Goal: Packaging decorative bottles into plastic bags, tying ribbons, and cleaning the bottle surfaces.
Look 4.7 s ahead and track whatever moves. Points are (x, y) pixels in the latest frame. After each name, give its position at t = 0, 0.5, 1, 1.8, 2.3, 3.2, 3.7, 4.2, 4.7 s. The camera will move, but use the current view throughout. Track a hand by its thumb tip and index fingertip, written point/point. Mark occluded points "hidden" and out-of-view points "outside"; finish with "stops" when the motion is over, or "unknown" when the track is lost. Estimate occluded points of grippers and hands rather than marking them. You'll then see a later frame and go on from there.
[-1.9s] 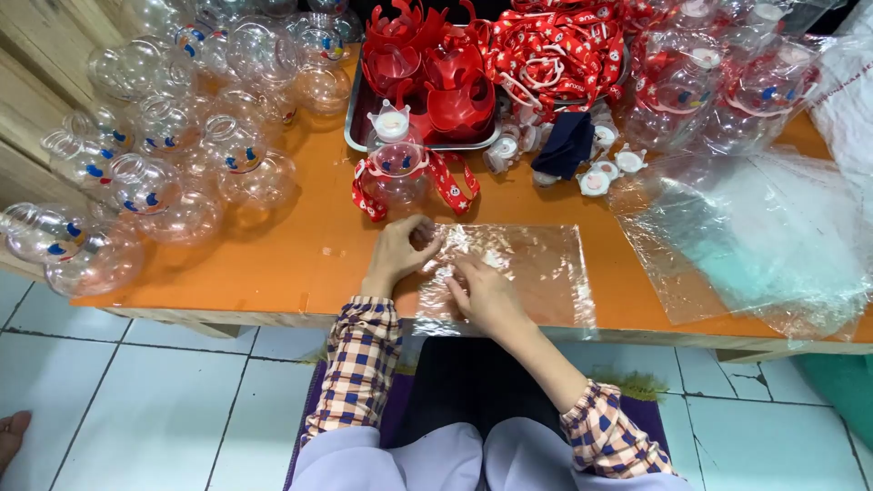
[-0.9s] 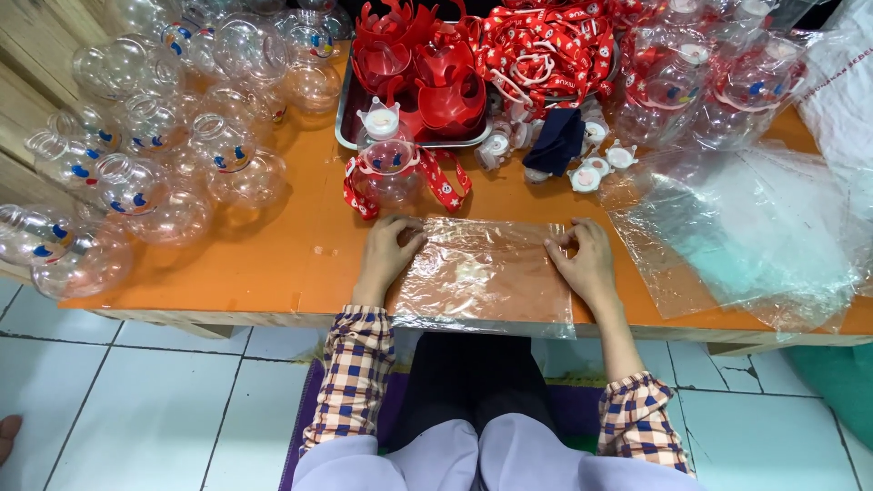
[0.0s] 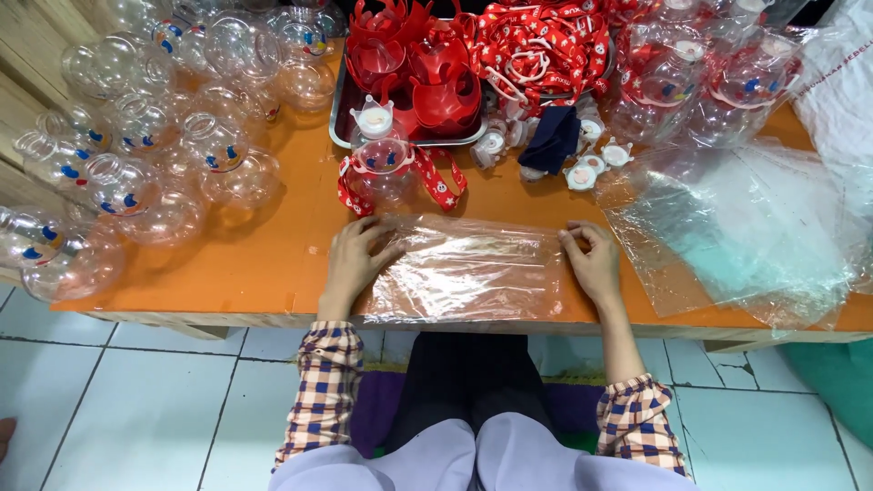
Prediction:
clear plastic bag: (465, 270) (460, 274) (441, 276) (432, 270) stops
clear snowman bottle with white crown cap and red lanyard: (383, 164) (383, 164) (383, 164) (383, 164) (382, 164) (470, 169) (477, 190) (453, 191) (447, 188)
left hand: (404, 248)/(395, 230) (482, 282)/(453, 234) (462, 262)/(430, 229) (410, 198)/(372, 183) (421, 194)/(348, 180) (502, 206)/(430, 173) (502, 232)/(440, 194) (482, 234)/(432, 199) (422, 221)/(429, 184)
right hand: (559, 234)/(562, 240) (553, 238)/(558, 246) (543, 244)/(551, 229) (533, 254)/(543, 226) (532, 253)/(540, 230) (520, 265)/(537, 222) (541, 239)/(551, 213) (508, 225)/(515, 214) (574, 272)/(569, 231)

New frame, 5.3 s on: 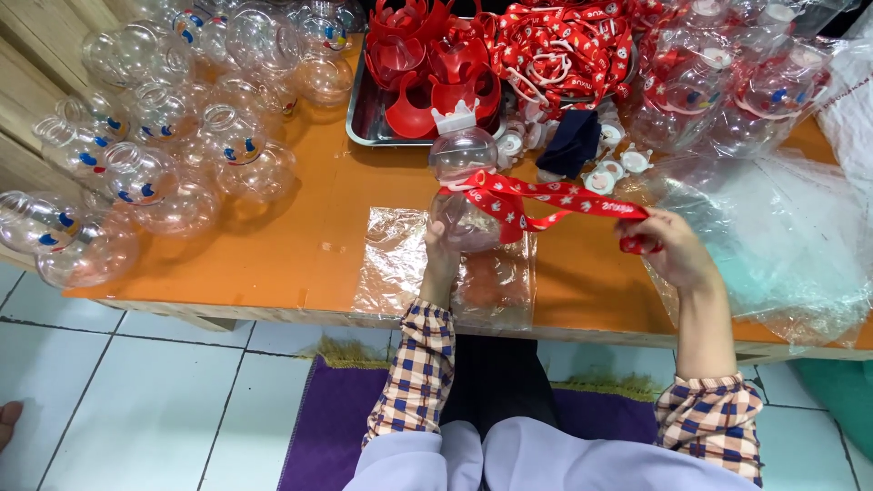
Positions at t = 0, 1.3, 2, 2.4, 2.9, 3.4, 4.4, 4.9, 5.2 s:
clear snowman bottle with white crown cap and red lanyard: (471, 191) (496, 202) (480, 194) stops
left hand: (441, 228)/(452, 187) (497, 242)/(459, 182) (504, 243)/(448, 184) (501, 240)/(446, 183) (503, 241)/(448, 183) (502, 238)/(443, 184) (509, 233)/(440, 181) (503, 242)/(444, 185) (504, 243)/(446, 185)
right hand: (632, 230)/(625, 228) (584, 198)/(591, 197) (610, 197)/(618, 211) (619, 214)/(617, 192) (595, 241)/(600, 222) (617, 229)/(611, 233) (629, 217)/(625, 241) (612, 223)/(605, 235) (614, 205)/(616, 227)

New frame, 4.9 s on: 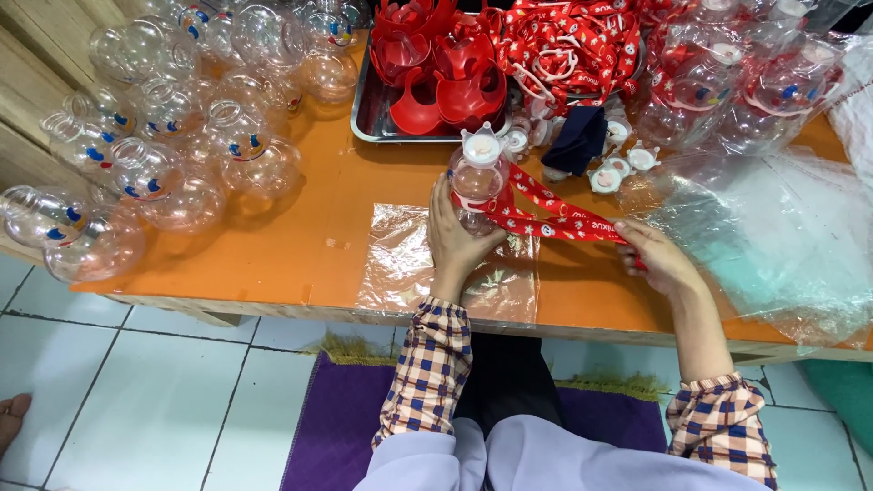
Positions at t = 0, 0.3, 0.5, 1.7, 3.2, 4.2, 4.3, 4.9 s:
clear snowman bottle with white crown cap and red lanyard: (479, 190) (482, 189) (481, 190) (488, 192) (497, 198) (509, 206) (512, 208) (517, 210)
left hand: (506, 238)/(448, 181) (508, 240)/(450, 181) (506, 239)/(451, 182) (508, 245)/(455, 182) (514, 250)/(467, 185) (516, 256)/(481, 185) (515, 256)/(484, 185) (520, 259)/(491, 188)
right hand: (616, 220)/(610, 231) (619, 202)/(621, 224) (610, 186)/(614, 200) (559, 214)/(549, 216) (550, 181)/(540, 173) (550, 218)/(542, 211) (550, 222)/(543, 217) (564, 221)/(556, 217)

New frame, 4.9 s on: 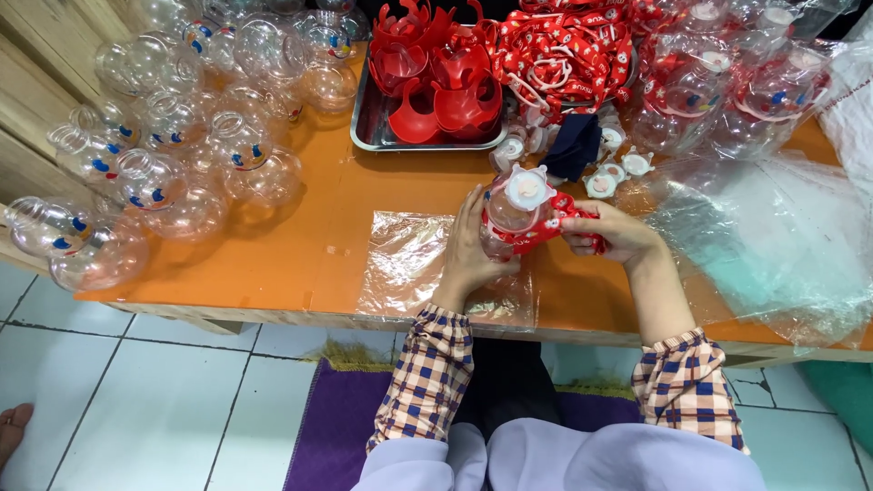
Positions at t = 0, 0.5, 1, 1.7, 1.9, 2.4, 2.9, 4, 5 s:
clear plastic bag: (449, 270) (449, 270) (449, 270) (449, 270) (449, 270) (449, 270) (438, 253) (414, 233) (432, 234)
clear snowman bottle with white crown cap and red lanyard: (514, 215) (515, 212) (520, 206) (533, 209) (565, 202) (556, 219) (546, 229) stops
left hand: (517, 263)/(488, 194) (517, 263)/(483, 192) (508, 246)/(488, 188) (511, 243)/(485, 189) (496, 245)/(476, 193) (472, 228)/(472, 212) (489, 269)/(476, 243) (460, 225)/(463, 221) (484, 234)/(489, 212)
right hand: (560, 225)/(553, 221) (553, 197)/(554, 180) (593, 162)/(545, 175) (587, 206)/(577, 187) (622, 213)/(597, 201) (617, 221)/(603, 225) (609, 228)/(594, 234) (606, 230)/(585, 222) (603, 231)/(581, 221)

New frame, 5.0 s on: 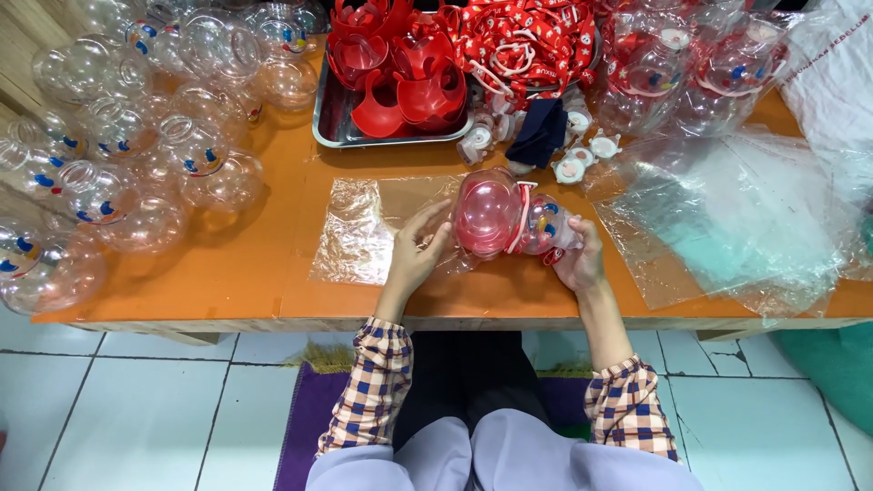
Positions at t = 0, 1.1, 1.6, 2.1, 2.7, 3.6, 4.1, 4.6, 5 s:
clear plastic bag: (396, 230) (396, 219) (393, 217) (410, 229) (410, 226) (407, 219) (414, 206) (404, 219) (406, 235)
left hand: (450, 227)/(454, 204) (467, 239)/(470, 181) (476, 240)/(486, 179) (491, 240)/(486, 180) (481, 207)/(485, 182) (485, 212)/(485, 179) (485, 215)/(486, 168) (472, 256)/(481, 204) (488, 259)/(488, 207)
right hand: (570, 216)/(549, 207) (569, 230)/(549, 200) (569, 232)/(546, 200) (565, 235)/(546, 200) (563, 240)/(542, 202) (552, 248)/(539, 209) (565, 235)/(550, 199) stops

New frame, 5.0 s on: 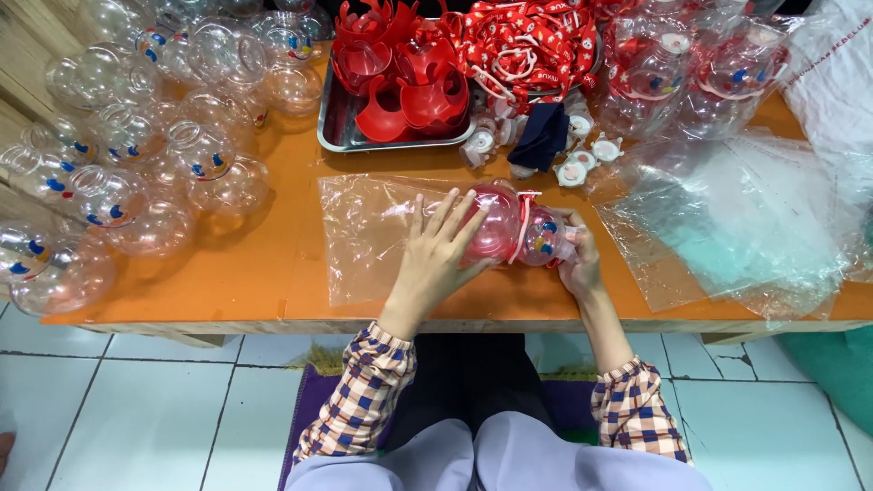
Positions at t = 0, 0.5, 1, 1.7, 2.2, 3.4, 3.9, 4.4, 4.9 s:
clear plastic bag: (409, 236) (410, 244) (411, 247) (413, 241) (413, 236) (408, 236) (411, 238) (408, 214) (422, 195)
clear snowman bottle with white crown cap and red lanyard: (513, 228) (512, 232) (512, 234) (512, 238) (513, 238) (506, 245) (509, 246) (514, 236) (512, 226)
left hand: (491, 260)/(490, 209) (507, 251)/(485, 186) (507, 260)/(492, 186) (506, 271)/(504, 191) (507, 275)/(506, 195) (497, 280)/(493, 205) (504, 284)/(499, 212) (546, 291)/(544, 190) (472, 256)/(448, 257)
right hand: (569, 235)/(548, 208) (563, 241)/(543, 209) (560, 250)/(542, 212) (561, 250)/(544, 213) (563, 253)/(545, 214) (557, 255)/(538, 217) (559, 256)/(540, 218) (562, 247)/(545, 209) (562, 242)/(550, 207)

